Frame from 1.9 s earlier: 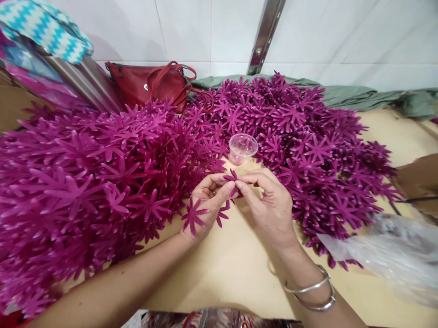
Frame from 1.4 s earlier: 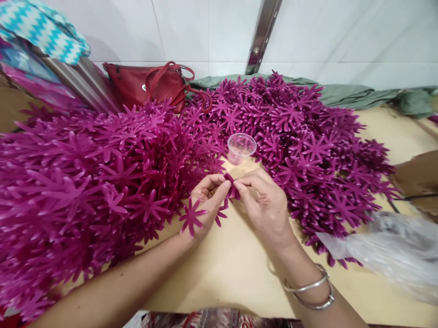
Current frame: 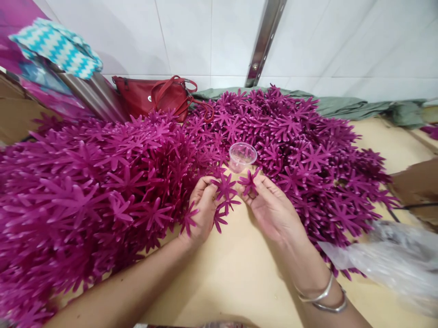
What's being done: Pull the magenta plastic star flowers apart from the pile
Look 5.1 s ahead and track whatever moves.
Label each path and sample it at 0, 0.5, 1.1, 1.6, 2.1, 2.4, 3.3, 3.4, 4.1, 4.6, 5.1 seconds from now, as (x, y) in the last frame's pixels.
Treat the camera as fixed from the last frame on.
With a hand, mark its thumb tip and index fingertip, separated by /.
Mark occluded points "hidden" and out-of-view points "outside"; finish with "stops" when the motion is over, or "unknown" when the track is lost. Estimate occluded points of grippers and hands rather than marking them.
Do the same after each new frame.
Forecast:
stack of magenta plastic star flowers: (224, 189) (214, 177) (270, 239) (273, 246) (275, 250) (274, 251) (277, 252) (276, 252) (238, 195) (233, 193) (236, 192)
magenta plastic star flower: (250, 182) (251, 185) (240, 180) (237, 193) (237, 193) (237, 193) hidden hidden hidden hidden hidden
left hand: (219, 182)/(215, 183) (215, 184)/(205, 175) (264, 245)/(274, 232) (266, 251)/(278, 239) (267, 254)/(282, 245) (267, 255)/(282, 246) (268, 256)/(283, 247) (267, 257)/(282, 246) (240, 201)/(236, 189) (239, 194)/(227, 196) (234, 189)/(228, 194)
right hand: (251, 178)/(251, 179) (249, 179)/(249, 180) (245, 180)/(237, 185) (234, 189)/(239, 197) (239, 185)/(236, 191) (235, 189)/(231, 191) (238, 188)/(230, 174) (249, 180)/(240, 174) (258, 175)/(247, 172) (239, 188)/(243, 178) (256, 176)/(255, 180)

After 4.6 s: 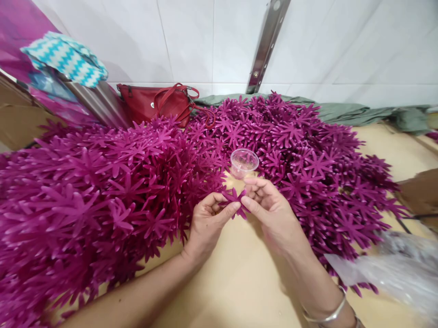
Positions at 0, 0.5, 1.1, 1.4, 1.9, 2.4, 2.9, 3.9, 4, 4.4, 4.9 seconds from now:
stack of magenta plastic star flowers: (235, 201) (238, 201) (215, 183) (216, 184) (216, 184) (222, 186) (219, 184) (213, 184) (217, 186) (231, 194) (235, 198)
magenta plastic star flower: hidden (256, 187) (240, 190) (236, 192) (251, 189) (246, 194) (253, 199) (242, 207) (242, 207) hidden hidden
left hand: (241, 202)/(228, 203) (236, 197)/(230, 202) (215, 189)/(206, 180) (217, 189)/(209, 179) (213, 188)/(207, 181) (228, 192)/(215, 182) (218, 190)/(212, 180) (216, 197)/(204, 179) (219, 200)/(208, 181) (228, 202)/(225, 190) (235, 197)/(229, 202)
right hand: (241, 196)/(245, 185) (259, 184)/(257, 188) (245, 194)/(247, 180) (244, 192)/(245, 186) (251, 191)/(249, 178) (237, 195)/(241, 186) (243, 191)/(246, 198) (248, 188)/(245, 182) (254, 187)/(253, 179) (242, 194)/(239, 192) (242, 200)/(244, 188)

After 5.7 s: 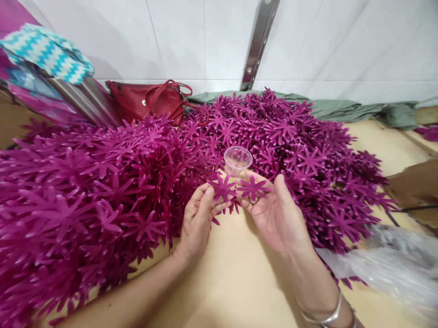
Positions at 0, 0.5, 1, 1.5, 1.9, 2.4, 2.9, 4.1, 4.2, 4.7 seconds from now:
stack of magenta plastic star flowers: (222, 189) (216, 188) (217, 189) (219, 189) (212, 186) (223, 194) (227, 191) (228, 193) stops
magenta plastic star flower: (253, 188) (247, 190) (234, 195) (244, 185) (245, 191) hidden hidden hidden hidden hidden
left hand: (215, 188)/(215, 188) (218, 189)/(214, 182) (220, 190)/(212, 178) (222, 189)/(218, 180) (207, 181)/(205, 174) (232, 195)/(227, 188) (231, 195)/(220, 178) (229, 194)/(227, 195) (229, 195)/(226, 195) (225, 192)/(224, 201)
right hand: (274, 169)/(251, 172) (244, 185)/(243, 187) (237, 191)/(237, 200) (220, 206)/(224, 197) (243, 190)/(240, 194) (233, 197)/(230, 192) (239, 192)/(240, 192) (237, 194)/(233, 194) (234, 196)/(231, 194) (235, 194)/(232, 199)

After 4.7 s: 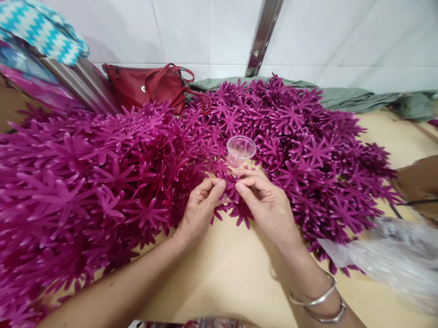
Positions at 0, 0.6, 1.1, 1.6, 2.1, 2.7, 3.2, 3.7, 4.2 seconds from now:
stack of magenta plastic star flowers: (229, 185) (232, 186) (219, 173) (213, 169) (229, 183) (232, 182) (219, 173) (220, 175) (280, 249)
magenta plastic star flower: hidden hidden hidden hidden hidden hidden (253, 170) (251, 177) (265, 175)
left hand: (227, 181)/(226, 190) (231, 181)/(231, 187) (210, 173)/(209, 180) (202, 172)/(204, 174) (226, 182)/(225, 184) (227, 183)/(228, 185) (211, 173)/(210, 178) (208, 176)/(208, 177) (271, 241)/(274, 248)
right hand: (237, 184)/(234, 188) (242, 181)/(236, 186) (270, 163)/(254, 166) (236, 184)/(232, 177) (238, 184)/(238, 180) (242, 180)/(239, 188) (257, 171)/(260, 174) (255, 169)/(255, 166) (268, 165)/(267, 174)

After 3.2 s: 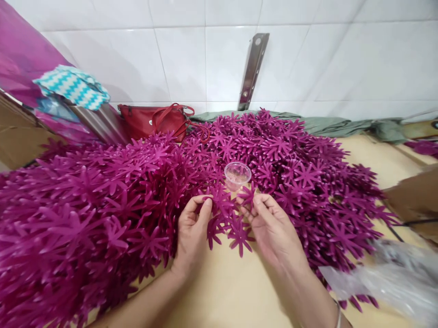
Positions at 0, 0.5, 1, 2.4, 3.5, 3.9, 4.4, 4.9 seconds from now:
stack of magenta plastic star flowers: (218, 200) (219, 202) (282, 279) (231, 228) (207, 208) (207, 203) (196, 206) (201, 206)
magenta plastic star flower: (249, 196) (248, 203) (261, 200) hidden hidden hidden hidden hidden
left hand: (211, 200)/(210, 204) (208, 204)/(209, 204) (273, 270)/(277, 279) (223, 225)/(223, 226) (210, 208)/(208, 210) (203, 204)/(202, 207) (191, 210)/(194, 207) (197, 211)/(199, 211)
right hand: (253, 198)/(257, 200) (250, 196)/(251, 192) (263, 191)/(263, 199) (239, 196)/(241, 204) (226, 206)/(223, 194) (228, 197)/(231, 201) (227, 204)/(226, 202) (223, 202)/(223, 202)

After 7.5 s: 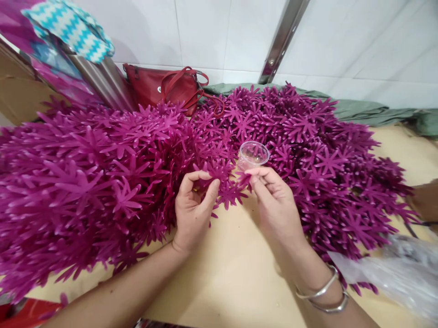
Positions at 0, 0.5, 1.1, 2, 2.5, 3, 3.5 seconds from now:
stack of magenta plastic star flowers: (220, 176) (229, 178) (228, 184) (237, 186) (232, 184) (234, 185) (222, 179)
left hand: (218, 181)/(211, 177) (221, 183)/(218, 171) (228, 186)/(214, 178) (224, 187)/(223, 173) (227, 188)/(227, 186) (232, 191)/(231, 189) (218, 178)/(214, 180)
right hand: (248, 177)/(245, 174) (239, 182)/(242, 170) (235, 187)/(235, 179) (242, 176)/(232, 179) (234, 184)/(238, 187) (233, 185)/(232, 194) (249, 172)/(243, 182)

